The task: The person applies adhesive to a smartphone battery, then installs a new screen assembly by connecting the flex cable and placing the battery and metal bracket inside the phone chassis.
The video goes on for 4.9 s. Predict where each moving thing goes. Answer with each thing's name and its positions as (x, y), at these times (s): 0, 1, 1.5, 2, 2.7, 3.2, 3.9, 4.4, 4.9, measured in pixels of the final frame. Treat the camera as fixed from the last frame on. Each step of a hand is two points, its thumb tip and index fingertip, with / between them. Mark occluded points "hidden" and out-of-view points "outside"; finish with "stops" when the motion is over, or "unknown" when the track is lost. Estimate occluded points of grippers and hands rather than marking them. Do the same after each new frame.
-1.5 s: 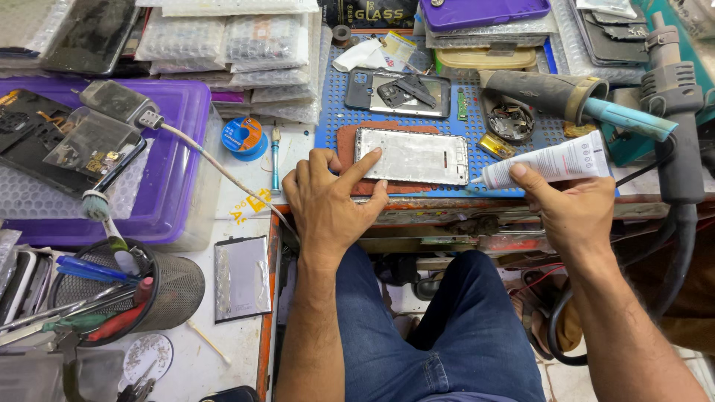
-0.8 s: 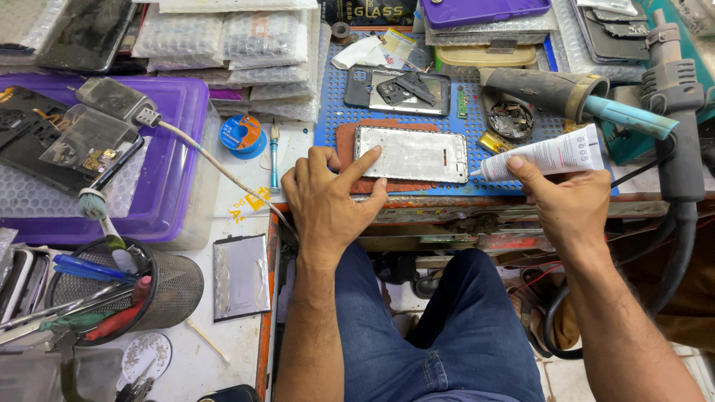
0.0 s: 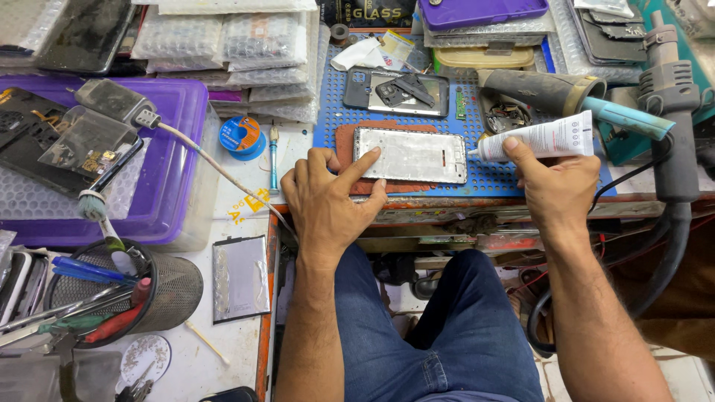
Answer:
white glue tube: (538, 140) (535, 123) (534, 122) (575, 201) (535, 236) (549, 231) (555, 232) (546, 256) (437, 279)
small white glue cap: hidden hidden hidden hidden (466, 258) (487, 282) (491, 286) hidden hidden
left hand: (382, 184)/(376, 153) (380, 186)/(376, 154) (382, 185)/(376, 153) (378, 188)/(328, 120) (480, 267)/(476, 241) (496, 287)/(505, 258) (494, 290)/(501, 263) (480, 278)/(463, 277) (427, 297)/(409, 266)
right hand: (511, 140)/(516, 148) (508, 121)/(510, 127) (507, 123)/(511, 129) (543, 197)/(552, 187) (546, 233)/(519, 228) (561, 227)/(528, 220) (558, 233)/(523, 228) (515, 265)/(509, 242) (567, 94)/(578, 72)

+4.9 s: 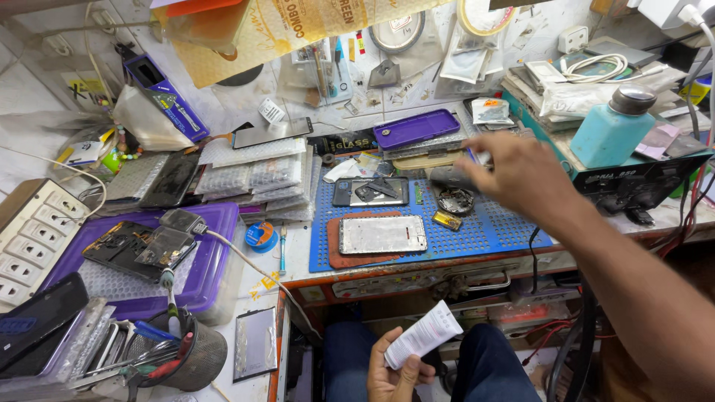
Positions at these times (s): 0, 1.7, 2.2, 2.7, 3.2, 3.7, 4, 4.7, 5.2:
white glue tube: (423, 335) (424, 353) (433, 371) (363, 393) (376, 397) outside outside hidden hidden
small white glue cap: hidden hidden hidden (309, 396) (322, 388) outside outside hidden hidden
phone screen with orange flex cable: (273, 132) (273, 132) (273, 132) (273, 132) (273, 132) (273, 132) (273, 132) (268, 119) (248, 122)
left hand: (415, 352)/(399, 327) (416, 367)/(403, 345) (420, 383)/(408, 355) (303, 387)/(312, 366) (293, 397)/(278, 346) (385, 364)/(389, 341) (386, 365)/(389, 341) (408, 358)/(405, 346) (386, 348)/(382, 331)

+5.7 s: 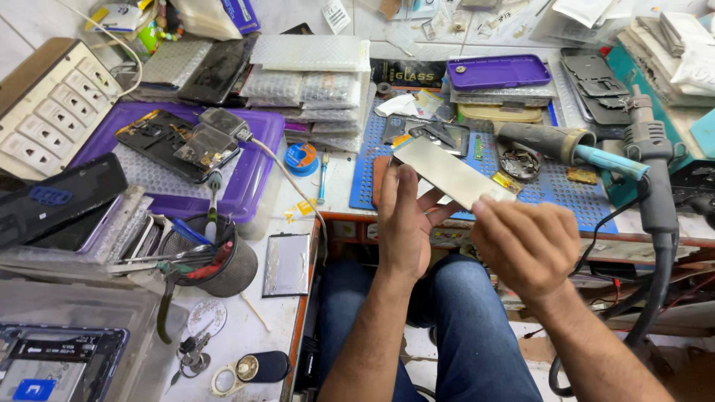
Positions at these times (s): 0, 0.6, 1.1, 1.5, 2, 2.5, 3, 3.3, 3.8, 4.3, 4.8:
phone screen with orange flex cable: (452, 175) (452, 209) (446, 210) (443, 206) (445, 207) (447, 208) (442, 213) (444, 209) (452, 218) stops
left hand: (413, 177)/(412, 151) (437, 178)/(422, 152) (443, 185)/(435, 161) (442, 183)/(434, 159) (445, 185)/(437, 164) (441, 184)/(428, 159) (431, 183)/(416, 158) (435, 181)/(424, 157) (452, 192)/(446, 172) (444, 201)/(433, 154) (441, 180)/(447, 187)
right hand: (481, 207)/(478, 197) (459, 170)/(462, 146) (453, 163)/(458, 121) (453, 161)/(456, 114) (454, 163)/(457, 100) (448, 171)/(459, 101) (545, 205)/(536, 136) (501, 244)/(494, 210) (498, 181)/(468, 202) (466, 209)/(462, 213) (461, 214)/(460, 219)

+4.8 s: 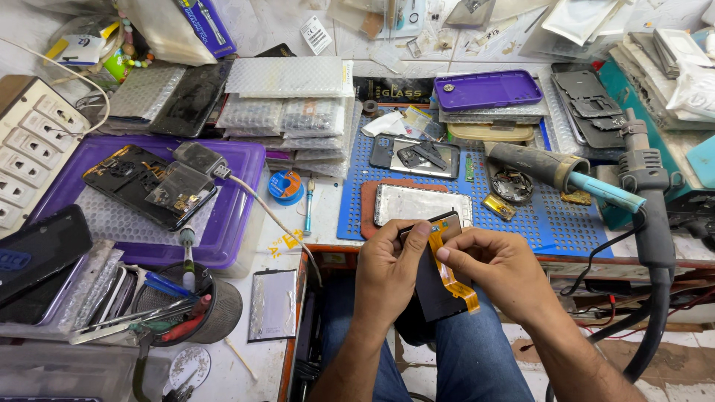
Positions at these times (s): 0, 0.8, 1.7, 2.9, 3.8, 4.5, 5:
phone screen with orange flex cable: (439, 266) (444, 276) (467, 288) (473, 291) (463, 288) (455, 241) (460, 244)
left hand: (425, 227)/(431, 229) (431, 235)/(434, 231) (433, 255)/(427, 240) (438, 244)/(433, 230) (445, 246)/(439, 223) (445, 256)/(446, 233) (451, 268)/(449, 199)
right hand: (447, 255)/(447, 259) (452, 233)/(446, 230) (455, 244)/(453, 235) (470, 241)/(469, 234) (473, 241)/(468, 233) (517, 220)/(481, 211) (506, 269)/(484, 243)

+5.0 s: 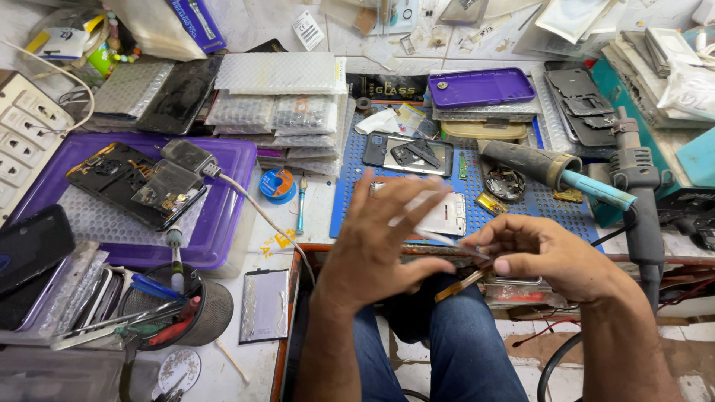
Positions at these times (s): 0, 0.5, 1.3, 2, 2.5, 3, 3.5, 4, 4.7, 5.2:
phone screen with orange flex cable: (452, 242) (530, 162) (479, 193) (445, 198) (416, 212) (418, 214) (418, 214) (415, 208) (417, 207) (432, 212)
phone chassis with silver plate: (419, 209) (419, 209) (387, 217) (395, 214) (410, 213) (413, 216) (413, 215) (410, 209) (412, 209) (427, 213)
left hand: (443, 268)/(440, 198) (396, 236)/(374, 162) (367, 215)/(351, 148) (380, 214)/(357, 149) (398, 203)/(379, 154) (400, 202)/(385, 155) (397, 202)/(383, 156) (400, 200)/(385, 157) (404, 199)/(387, 157) (418, 191)/(397, 150)
right hand: (499, 267)/(476, 241) (540, 200)/(531, 167) (491, 257)/(486, 201) (469, 275)/(463, 220) (443, 264)/(435, 215) (443, 262)/(435, 214) (440, 262)/(432, 215) (439, 263)/(430, 215) (441, 265)/(432, 215) (454, 262)/(444, 211)

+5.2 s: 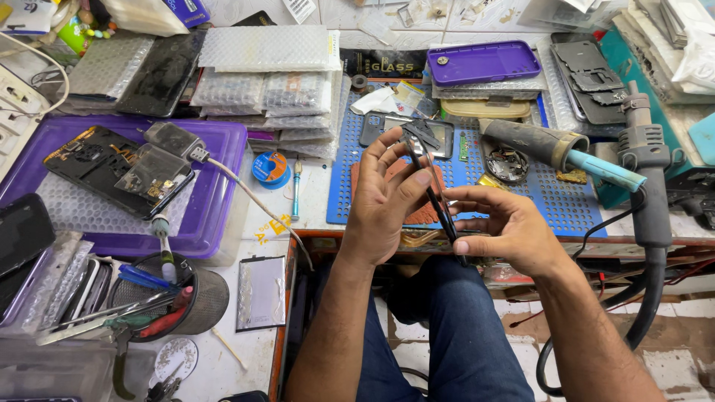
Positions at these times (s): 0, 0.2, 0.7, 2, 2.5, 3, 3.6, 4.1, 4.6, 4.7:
phone screen with orange flex cable: (436, 198) (447, 194) (480, 184) (491, 179) (494, 176) (489, 176) (481, 179) (477, 180) (469, 184) (460, 187)
phone chassis with silver plate: (431, 199) (442, 194) (463, 184) (473, 177) (472, 174) (467, 174) (463, 176) (461, 179) (457, 181) (452, 185)
left hand: (422, 176)/(400, 132) (437, 174)/(411, 128) (471, 154)/(437, 113) (434, 210)/(396, 193) (470, 241)/(474, 227) (470, 237)/(468, 227) (468, 245)/(468, 231) (466, 244)/(463, 232) (432, 210)/(396, 167) (442, 186)/(395, 136)
right hand: (457, 250)/(447, 196) (468, 245)/(454, 193) (490, 227)/(471, 181) (492, 221)/(477, 176) (502, 214)/(474, 183) (498, 214)/(473, 185) (490, 215)/(471, 186) (486, 216)/(469, 185) (476, 225)/(468, 187) (469, 230)/(463, 189)

